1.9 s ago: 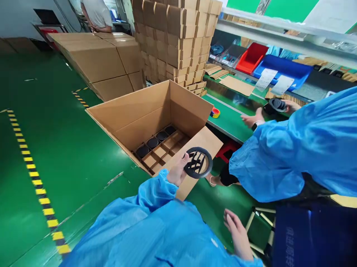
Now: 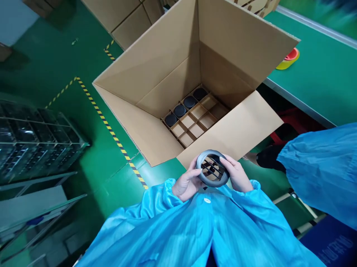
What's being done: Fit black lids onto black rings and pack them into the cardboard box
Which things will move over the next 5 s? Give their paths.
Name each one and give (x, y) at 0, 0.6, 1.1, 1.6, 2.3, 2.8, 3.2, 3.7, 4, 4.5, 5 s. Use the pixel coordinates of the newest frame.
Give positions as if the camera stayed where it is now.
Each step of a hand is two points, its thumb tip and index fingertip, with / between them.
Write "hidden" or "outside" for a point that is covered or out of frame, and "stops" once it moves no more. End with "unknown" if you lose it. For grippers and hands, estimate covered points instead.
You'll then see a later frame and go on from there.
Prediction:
round black vent with lid: (213, 168) (222, 158) (211, 139) (235, 112) (180, 130) (180, 128) (176, 124) stops
round black vent with lid: hidden hidden hidden hidden hidden hidden hidden (276, 130) (274, 143) (220, 129) (188, 97)
round black vent with lid: hidden hidden hidden hidden hidden hidden hidden (282, 117) (258, 115) (228, 112) (221, 104)
left hand: (202, 171)/(201, 154) (219, 166)/(207, 145) (206, 141)/(199, 133) (237, 128)/(238, 96) (187, 131)/(174, 128) (185, 127)/(174, 124) (185, 118)/(178, 118) (271, 137)/(281, 120) (267, 127)/(263, 132) (214, 127)/(221, 123) (184, 102)/(185, 98)
right hand: (220, 159)/(214, 154) (230, 143)/(221, 142) (221, 139)/(218, 128) (232, 109)/(236, 108) (222, 126)/(225, 114) unknown

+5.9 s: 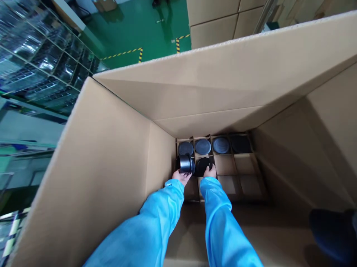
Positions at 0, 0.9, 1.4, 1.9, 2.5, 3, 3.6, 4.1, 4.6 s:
round black vent with lid: (186, 164) (201, 167) (221, 163) stops
round black vent with lid: hidden hidden hidden hidden (234, 159) (243, 158) (242, 162) stops
left hand: (182, 169)/(183, 166) (196, 172)/(201, 172) (207, 178)/(207, 169) (275, 184)/(276, 191) (234, 153)/(233, 152) (247, 167)/(248, 157) (227, 173)/(223, 160) (211, 173)/(207, 162) (204, 182)/(204, 170)
right hand: (208, 167)/(211, 164) (198, 175)/(207, 154) (214, 164)/(224, 157) (339, 254)/(313, 225) (253, 257)/(258, 234) unknown

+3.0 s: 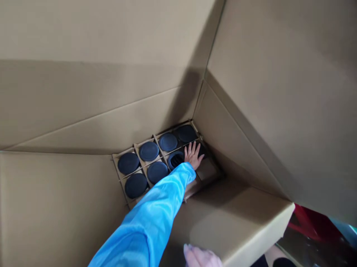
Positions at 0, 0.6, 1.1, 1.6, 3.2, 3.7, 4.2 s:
left hand: (201, 157)/(199, 147) (186, 172)/(179, 160) (172, 179)/(164, 169) (166, 194)/(162, 180) (160, 194)/(155, 182) unknown

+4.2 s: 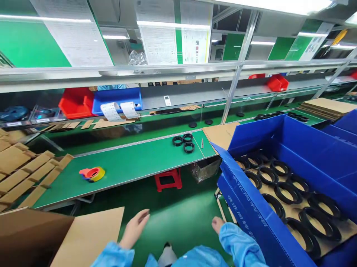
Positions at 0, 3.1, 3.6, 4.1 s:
printed flat cardboard sheet: (221, 135) hidden (141, 155) (162, 137)

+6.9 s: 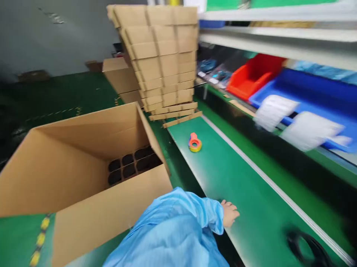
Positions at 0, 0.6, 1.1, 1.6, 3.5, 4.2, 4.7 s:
left hand: (236, 224)/(239, 220) (199, 184)/(200, 176) (223, 187)/(231, 181) outside (224, 179)/(231, 177) (251, 205)/(258, 205) unknown

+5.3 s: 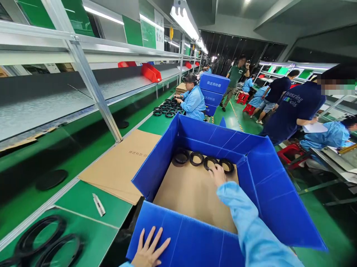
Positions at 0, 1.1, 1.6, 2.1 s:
bunch of black plastic rings: (203, 161) (184, 165) hidden hidden
right hand: (211, 174)/(210, 172) (183, 166)/(185, 158) unknown

